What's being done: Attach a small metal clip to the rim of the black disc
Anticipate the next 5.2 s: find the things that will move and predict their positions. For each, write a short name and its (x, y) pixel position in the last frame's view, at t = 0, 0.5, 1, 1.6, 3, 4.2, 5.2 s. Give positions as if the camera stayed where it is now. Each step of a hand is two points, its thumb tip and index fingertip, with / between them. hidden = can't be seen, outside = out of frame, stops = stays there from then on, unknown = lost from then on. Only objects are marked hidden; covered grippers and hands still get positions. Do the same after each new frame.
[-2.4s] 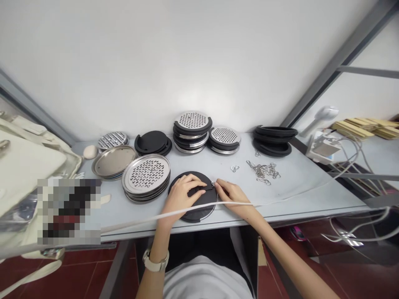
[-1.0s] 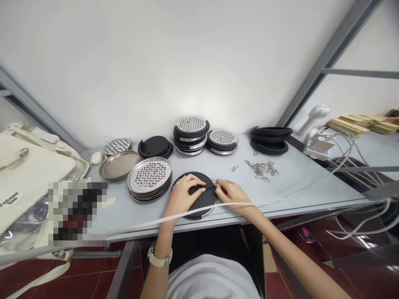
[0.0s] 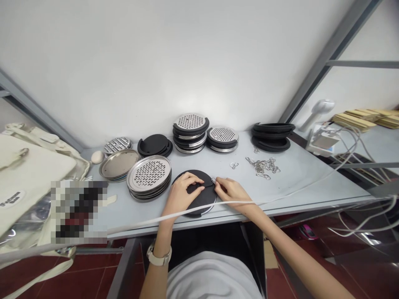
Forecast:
left hand: (203, 187)/(206, 182) (209, 188)/(202, 184) (209, 187)/(205, 185) (209, 187)/(204, 185) (209, 187)/(215, 181) stops

